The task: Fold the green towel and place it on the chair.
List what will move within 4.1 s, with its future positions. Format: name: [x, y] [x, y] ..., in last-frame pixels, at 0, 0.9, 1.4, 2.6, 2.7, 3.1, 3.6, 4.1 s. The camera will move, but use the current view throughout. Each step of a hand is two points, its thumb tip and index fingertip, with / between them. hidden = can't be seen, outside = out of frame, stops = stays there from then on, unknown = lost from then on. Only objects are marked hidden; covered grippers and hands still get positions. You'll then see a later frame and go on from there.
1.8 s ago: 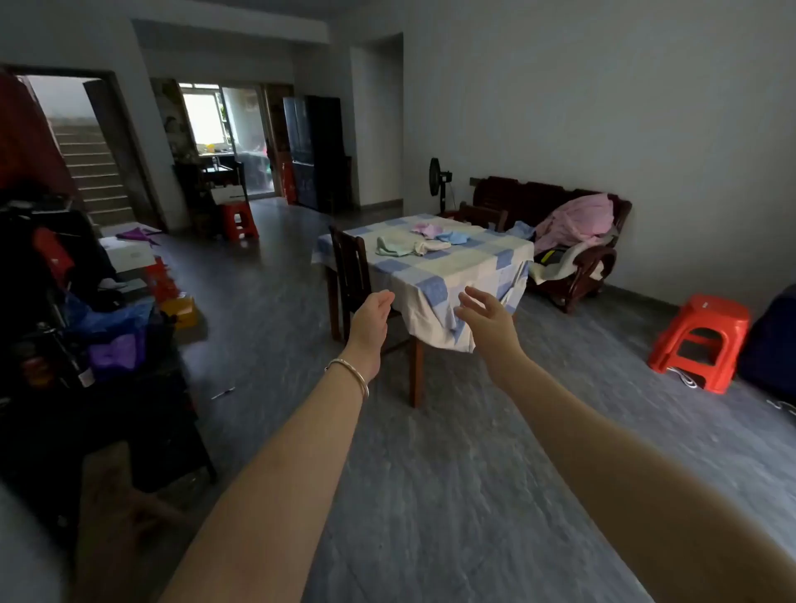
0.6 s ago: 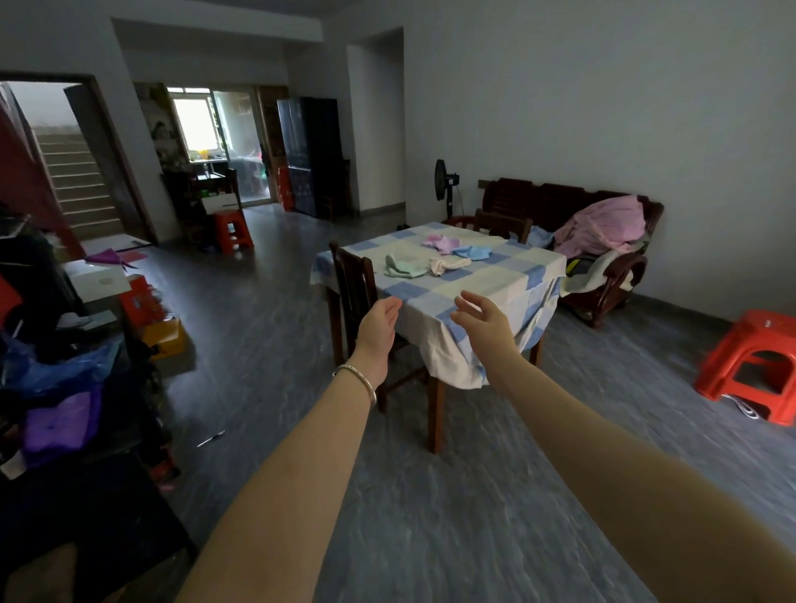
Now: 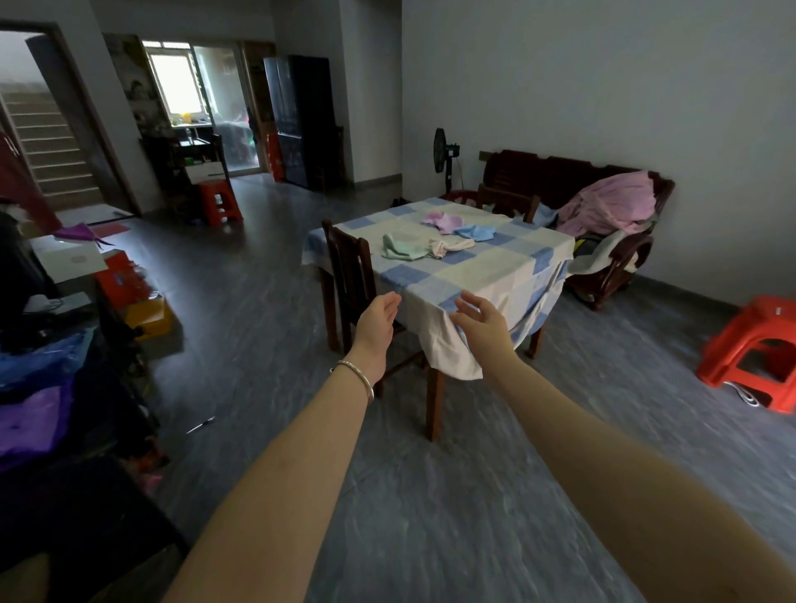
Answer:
left hand: [390, 298]/[398, 292] [410, 230]/[412, 230] [413, 219]/[415, 219] [367, 193]/[372, 196] [367, 195]/[372, 198] [373, 195]/[378, 197] [379, 196]/[384, 199] [382, 205]/[386, 209]
right hand: [452, 316]/[458, 296] [447, 234]/[451, 223] [446, 218]/[448, 208] [393, 201]/[398, 196] [392, 204]/[398, 199] [392, 206]/[396, 202] [400, 205]/[403, 201] [403, 214]/[407, 212]

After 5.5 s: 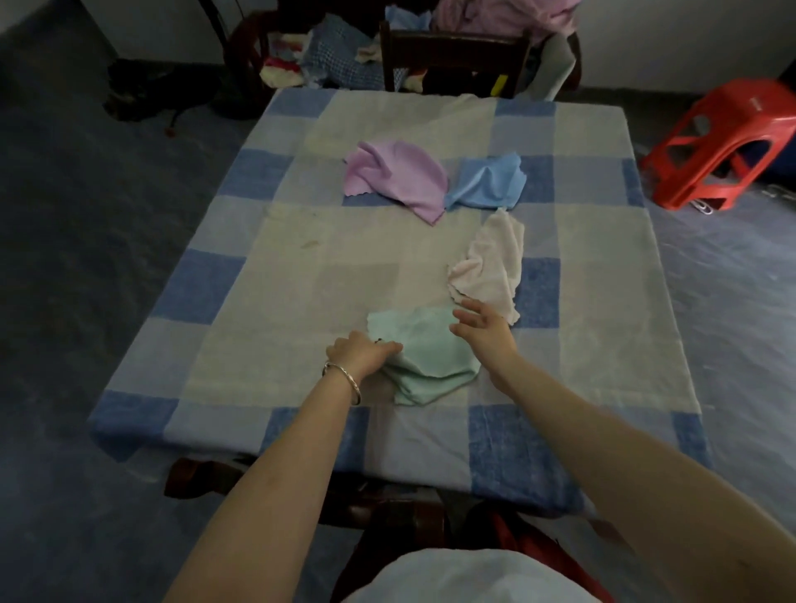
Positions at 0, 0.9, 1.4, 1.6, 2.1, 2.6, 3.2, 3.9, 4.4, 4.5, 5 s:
green towel: [425, 353] [446, 324] [434, 352] [439, 357] [433, 361] [420, 354] [418, 351] [419, 347] [430, 325] [431, 324] [433, 320]
left hand: [403, 345]/[366, 345] [438, 260]/[439, 272] [386, 302]/[390, 316] [388, 318]/[389, 325] [387, 306]/[390, 314] [351, 304]/[355, 308] [346, 307]/[349, 314] [348, 299]/[351, 303] [349, 291]/[349, 289] stops
right hand: [451, 329]/[459, 306] [487, 295]/[464, 300] [488, 325]/[487, 328] [495, 317]/[498, 327] [486, 347]/[498, 361] [491, 338]/[488, 339] [467, 360]/[486, 372] [498, 288]/[500, 302] [489, 298]/[498, 276] [494, 310]/[499, 290] [504, 291]/[507, 283]

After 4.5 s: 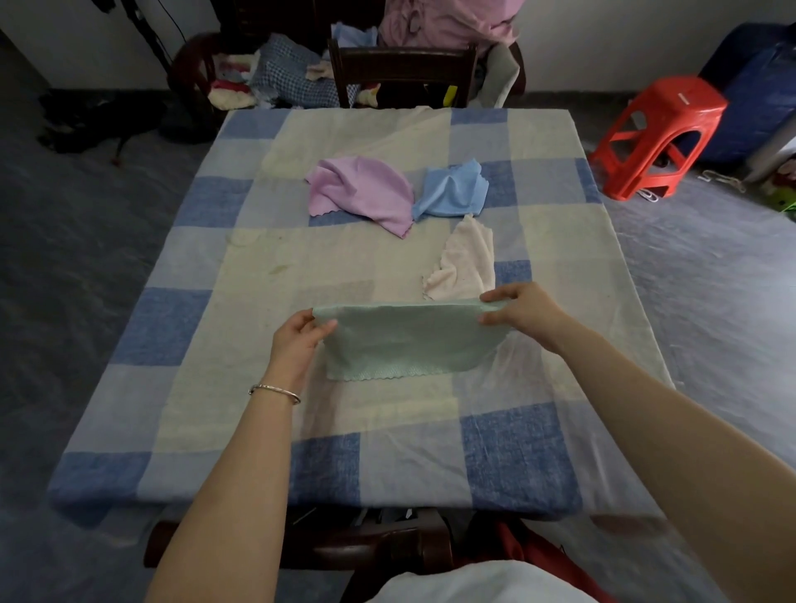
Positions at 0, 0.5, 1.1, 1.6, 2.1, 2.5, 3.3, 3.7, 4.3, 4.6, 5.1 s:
green towel: [413, 339] [415, 335] [438, 333] [435, 335] [439, 365] [450, 383] stops
left hand: [335, 321]/[330, 311] [331, 319]/[326, 314] [378, 308]/[364, 297] [437, 314]/[432, 310] [431, 312]/[440, 321] [430, 361]/[415, 376] [410, 366]/[392, 341] [443, 362]/[401, 327] [424, 361]/[411, 341] [443, 369]/[435, 352] [413, 354]/[409, 358]
right hand: [475, 319]/[477, 298] [483, 299]/[484, 291] [495, 290]/[493, 283] [455, 331]/[446, 317] [443, 313]/[451, 315] [465, 338]/[472, 342] [474, 349]/[474, 349] [463, 344]/[458, 340] [485, 348]/[479, 343] [482, 350]/[464, 348] [472, 343]/[469, 347]

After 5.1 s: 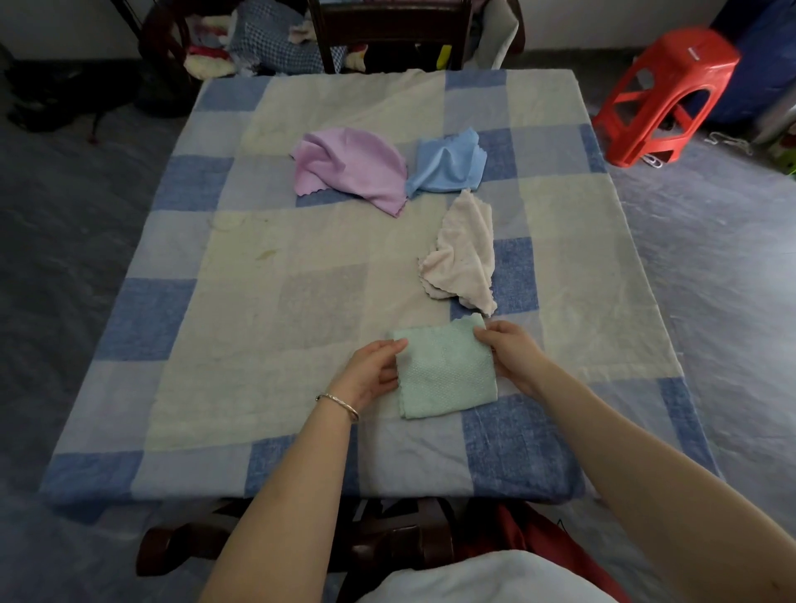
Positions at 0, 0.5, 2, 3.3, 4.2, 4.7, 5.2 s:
green towel: [445, 368] [443, 368] [439, 365] [491, 352] [730, 413] outside outside
left hand: [410, 343]/[406, 346] [411, 361]/[403, 368] [415, 361]/[388, 367] [455, 332]/[460, 340] [689, 377]/[696, 384] outside outside
right hand: [471, 329]/[468, 333] [471, 337]/[475, 344] [465, 353]/[488, 361] [529, 338]/[525, 337] [794, 413]/[787, 416] outside outside

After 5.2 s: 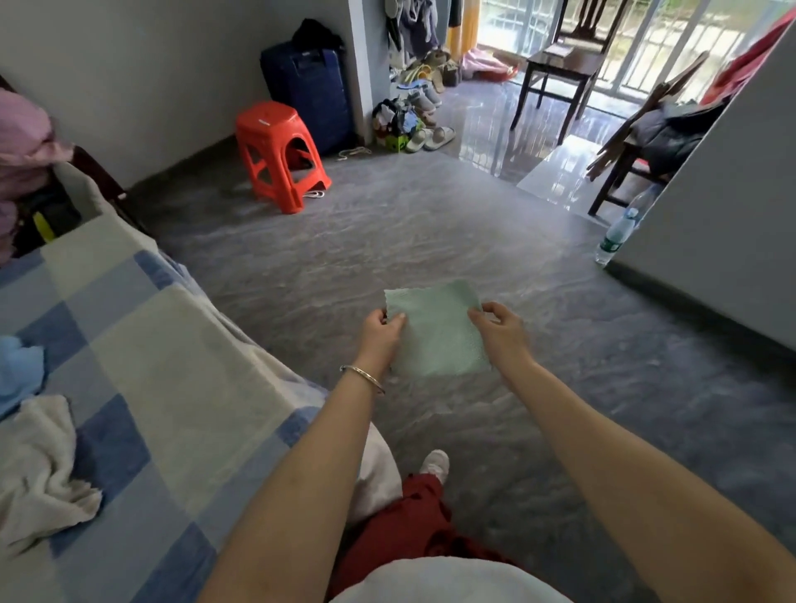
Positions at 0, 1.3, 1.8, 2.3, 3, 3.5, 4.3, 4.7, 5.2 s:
green towel: [435, 329] [499, 186] [525, 134] [534, 111] [517, 72] [521, 55] [543, 28] [541, 27] [529, 5]
left hand: [403, 316]/[406, 315] [475, 181]/[472, 181] [502, 136]/[509, 128] [513, 106]/[512, 107] [501, 66]/[502, 69] [505, 51]/[509, 48] [528, 26]/[533, 20] [525, 24]/[530, 18] [516, 2]/outside
right hand: [471, 309]/[470, 313] [529, 167]/[526, 171] [553, 115]/[550, 118] [559, 90]/[556, 96] [540, 58]/[538, 63] [543, 40]/[540, 48] [564, 16]/[560, 22] [560, 15]/[556, 24] outside/[544, 2]

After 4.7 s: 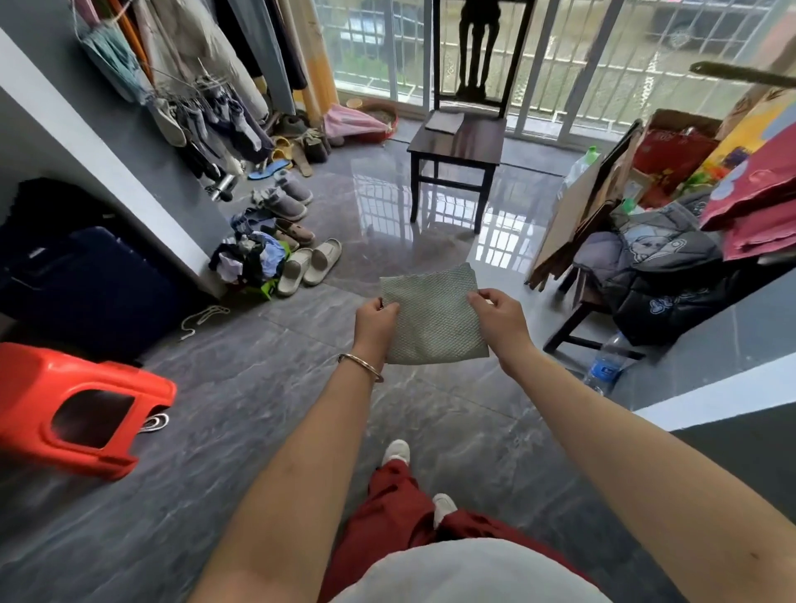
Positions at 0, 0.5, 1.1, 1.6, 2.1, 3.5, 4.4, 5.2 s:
green towel: [433, 317] [392, 234] [380, 197] [394, 148] [406, 117] [409, 52] [454, 31] [463, 51]
left hand: [396, 308]/[404, 307] [363, 225]/[366, 223] [354, 186]/[357, 186] [369, 137]/[373, 136] [384, 107]/[388, 108] [395, 42]/[397, 40] [438, 20]/[439, 25] [449, 43]/[450, 48]
right hand: [468, 290]/[462, 297] [424, 214]/[421, 222] [409, 175]/[406, 182] [421, 128]/[419, 137] [432, 98]/[429, 106] [431, 38]/[429, 49] [473, 17]/[472, 28] [480, 43]/[479, 48]

